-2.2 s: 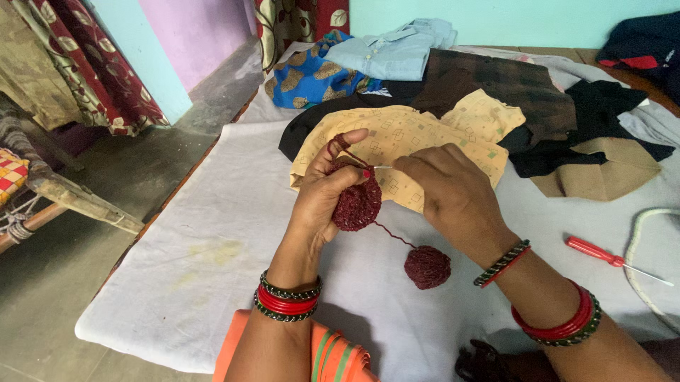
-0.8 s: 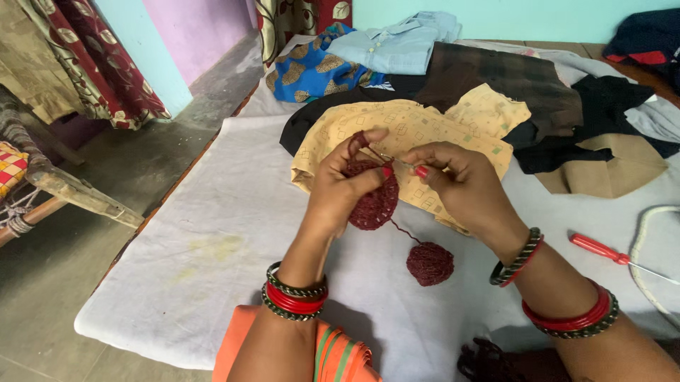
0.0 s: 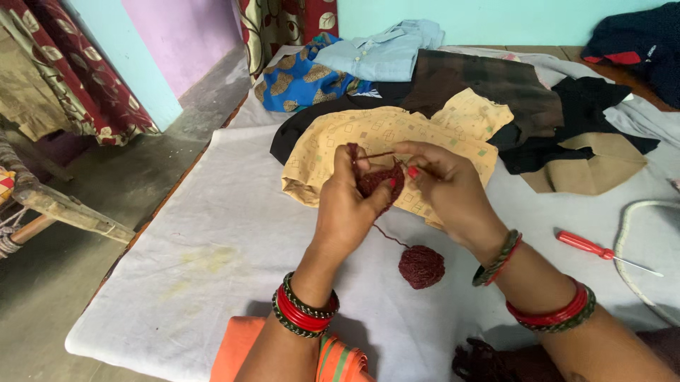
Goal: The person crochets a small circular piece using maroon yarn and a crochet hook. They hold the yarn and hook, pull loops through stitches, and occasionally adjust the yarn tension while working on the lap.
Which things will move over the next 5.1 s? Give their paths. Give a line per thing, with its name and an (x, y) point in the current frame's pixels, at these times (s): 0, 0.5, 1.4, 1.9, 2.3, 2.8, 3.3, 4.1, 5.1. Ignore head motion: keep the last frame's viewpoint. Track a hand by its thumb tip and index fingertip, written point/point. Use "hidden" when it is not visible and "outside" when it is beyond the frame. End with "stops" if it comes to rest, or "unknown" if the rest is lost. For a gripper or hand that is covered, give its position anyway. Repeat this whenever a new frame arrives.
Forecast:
maroon crocheted circle: (379, 185) (372, 192) (372, 189) (379, 189) (378, 188) (388, 194) (391, 195) (366, 197) (390, 202)
left hand: (385, 187)/(362, 160) (361, 169)/(340, 121) (378, 172)/(331, 118) (374, 173)/(314, 120) (370, 172)/(365, 134) (390, 185)/(389, 137) (389, 176)/(380, 128) (357, 174)/(360, 168) (389, 185)/(356, 114)
right hand: (413, 177)/(395, 149) (425, 166)/(403, 155) (428, 179)/(398, 158) (431, 170)/(410, 150) (427, 164)/(412, 157) (429, 165)/(412, 158) (422, 162)/(415, 151) (429, 164)/(415, 158) (416, 174)/(404, 162)

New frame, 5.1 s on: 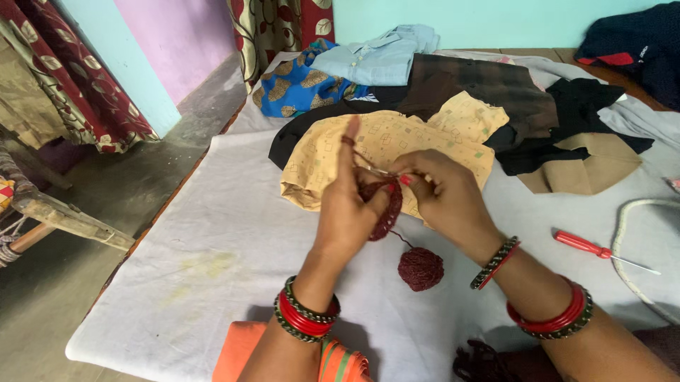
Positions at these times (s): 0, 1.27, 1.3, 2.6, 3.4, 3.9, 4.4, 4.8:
maroon crocheted circle: (385, 208) (379, 219) (382, 217) (373, 182) (375, 194) (369, 195) (355, 200) (356, 202)
metal crochet hook: (390, 174) (394, 171) (395, 169) (401, 156) (396, 161) (396, 158) (390, 171) (390, 172)
left hand: (383, 191)/(348, 123) (378, 192)/(383, 156) (382, 192)/(384, 157) (372, 200)/(359, 131) (379, 179)/(360, 127) (373, 176)/(358, 130) (353, 176)/(357, 153) (353, 178)/(360, 157)
right hand: (410, 180)/(397, 168) (408, 180)/(396, 165) (408, 180)/(396, 163) (409, 177)/(406, 145) (406, 174)/(401, 157) (417, 169)/(407, 156) (414, 180)/(401, 169) (415, 179)/(402, 169)

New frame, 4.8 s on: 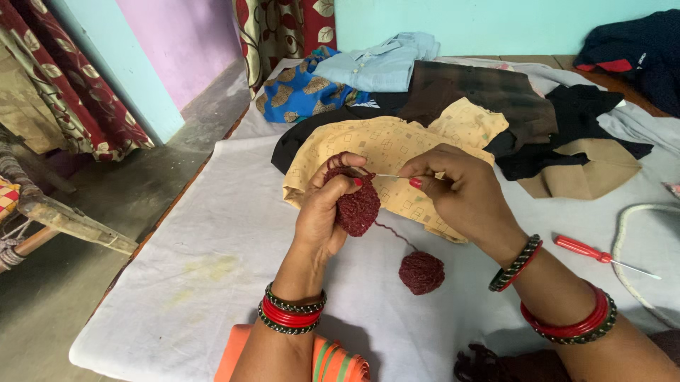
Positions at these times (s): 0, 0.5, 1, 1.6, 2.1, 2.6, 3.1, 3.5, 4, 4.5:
maroon crocheted circle: (357, 206) (365, 208) (386, 202) (390, 215) (376, 215) (379, 210) (396, 208) (395, 210) (388, 211) (401, 215)
metal crochet hook: (391, 176) (397, 177) (403, 176) (422, 186) (401, 190) (399, 190) (410, 187) (408, 179) (417, 185) (420, 183)
left hand: (354, 182)/(362, 162) (363, 189)/(372, 157) (390, 201)/(394, 179) (381, 196)/(381, 152) (371, 187)/(371, 155) (376, 191)/(372, 157) (396, 201)/(367, 147) (386, 197)/(355, 139) (386, 196)/(380, 157) (401, 203)/(398, 161)
right hand: (415, 183)/(402, 173) (415, 186)/(405, 174) (419, 192)/(400, 167) (432, 195)/(422, 182) (436, 198)/(414, 186) (434, 201)/(413, 187) (416, 199)/(414, 181) (443, 190)/(426, 177) (433, 193)/(423, 184) (443, 190)/(431, 178)

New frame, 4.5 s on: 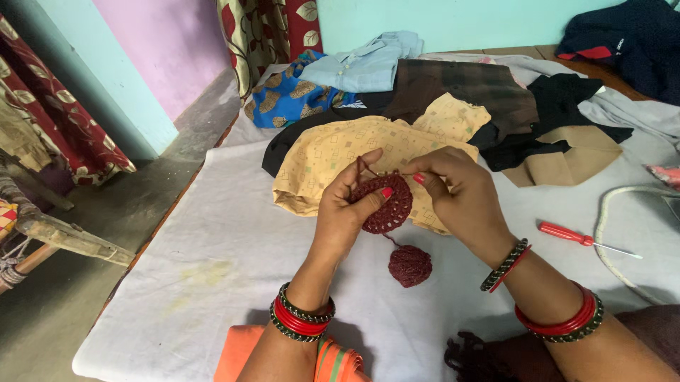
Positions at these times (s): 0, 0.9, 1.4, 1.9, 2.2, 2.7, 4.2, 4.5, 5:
maroon crocheted circle: (386, 206) (366, 209) (366, 206) (380, 204) (371, 209) (356, 210) (375, 210) stops
metal crochet hook: (401, 174) (393, 170) (395, 173) (389, 174) (395, 171) (387, 181) (385, 170) (399, 178) (393, 162)
left hand: (385, 195)/(379, 155) (360, 190)/(347, 173) (371, 185)/(340, 137) (384, 197)/(363, 136) (371, 193)/(332, 131) (357, 191)/(341, 135) (377, 193)/(349, 139) (383, 203)/(368, 141) (367, 181)/(334, 138)
right hand: (423, 179)/(410, 169) (421, 173)/(407, 163) (411, 182)/(403, 175) (407, 188)/(400, 174) (415, 178)/(409, 164) (417, 184)/(399, 176) (401, 189)/(395, 174) (408, 194)/(395, 168) (407, 185)/(400, 170)

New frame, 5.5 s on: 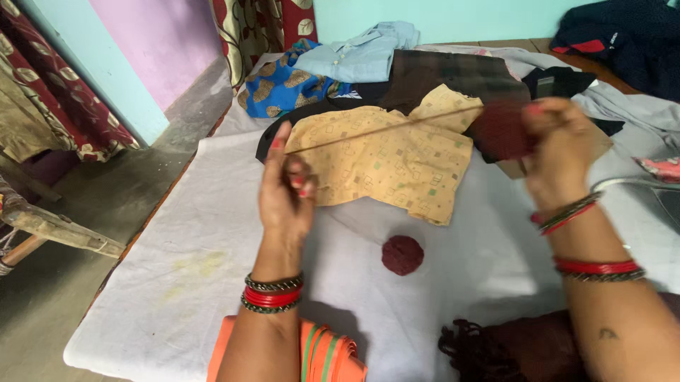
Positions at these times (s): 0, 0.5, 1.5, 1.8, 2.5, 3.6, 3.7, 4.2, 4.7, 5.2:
maroon crocheted circle: (504, 129) (535, 160) (425, 239) (479, 182) (551, 154) (522, 159) (517, 160) (484, 173) (468, 179) (450, 194)
metal crochet hook: hidden hidden (391, 195) hidden hidden (556, 109) (548, 110) (495, 119) (471, 126) (449, 142)
maroon yarn ball: (403, 255) (403, 255) (403, 255) (388, 258) (322, 222) (361, 233) stops
left hand: (278, 144)/(286, 125) (302, 163)/(314, 166) (375, 185)/(384, 201) (319, 163)/(327, 179) (276, 168)/(270, 167) (294, 168)/(290, 163) (291, 164)/(301, 174) (279, 157)/(290, 168) (294, 161)/(305, 170) (308, 158)/(309, 162)
right hand: (541, 115)/(544, 108) (559, 129)/(555, 118) (399, 202)/(396, 203) (480, 147)/(477, 149) (581, 131)/(580, 131) (547, 123)/(547, 129) (540, 126)/(540, 131) (496, 135)/(493, 137) (475, 136)/(474, 141) (448, 149)/(445, 155)

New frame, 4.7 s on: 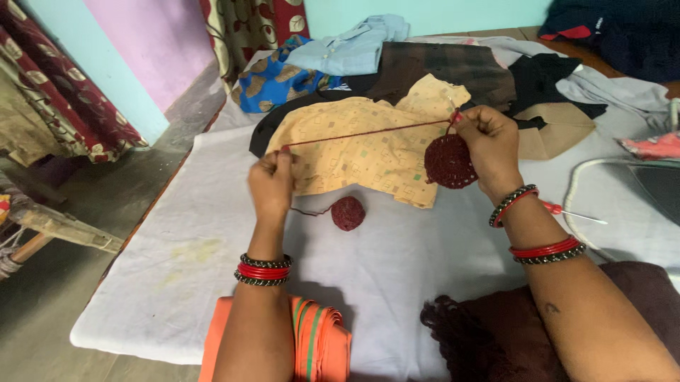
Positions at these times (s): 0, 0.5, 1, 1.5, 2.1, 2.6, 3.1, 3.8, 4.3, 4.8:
maroon crocheted circle: (452, 161) (434, 175) (413, 196) (410, 206) (408, 210) (410, 208) (412, 210) (467, 153) (492, 141) (449, 166)
metal crochet hook: (453, 110) (431, 126) (396, 150) (377, 159) (373, 163) (375, 162) (376, 165) (472, 93) (508, 81) (448, 111)
left hand: (287, 148)/(298, 158) (299, 145)/(301, 149) (316, 150)/(328, 163) (334, 152)/(334, 158) (324, 152)/(337, 165) (318, 151)/(326, 164) (335, 156)/(347, 171) (244, 137)/(267, 127) (285, 144)/(277, 130) (272, 151)/(263, 129)
right hand: (457, 119)/(456, 124) (431, 132)/(429, 138) (400, 157)/(398, 160) (390, 171)/(388, 171) (387, 175)/(384, 174) (386, 174)/(384, 175) (388, 175)/(384, 177) (476, 113)/(474, 111) (507, 102)/(505, 103) (451, 124)/(448, 125)

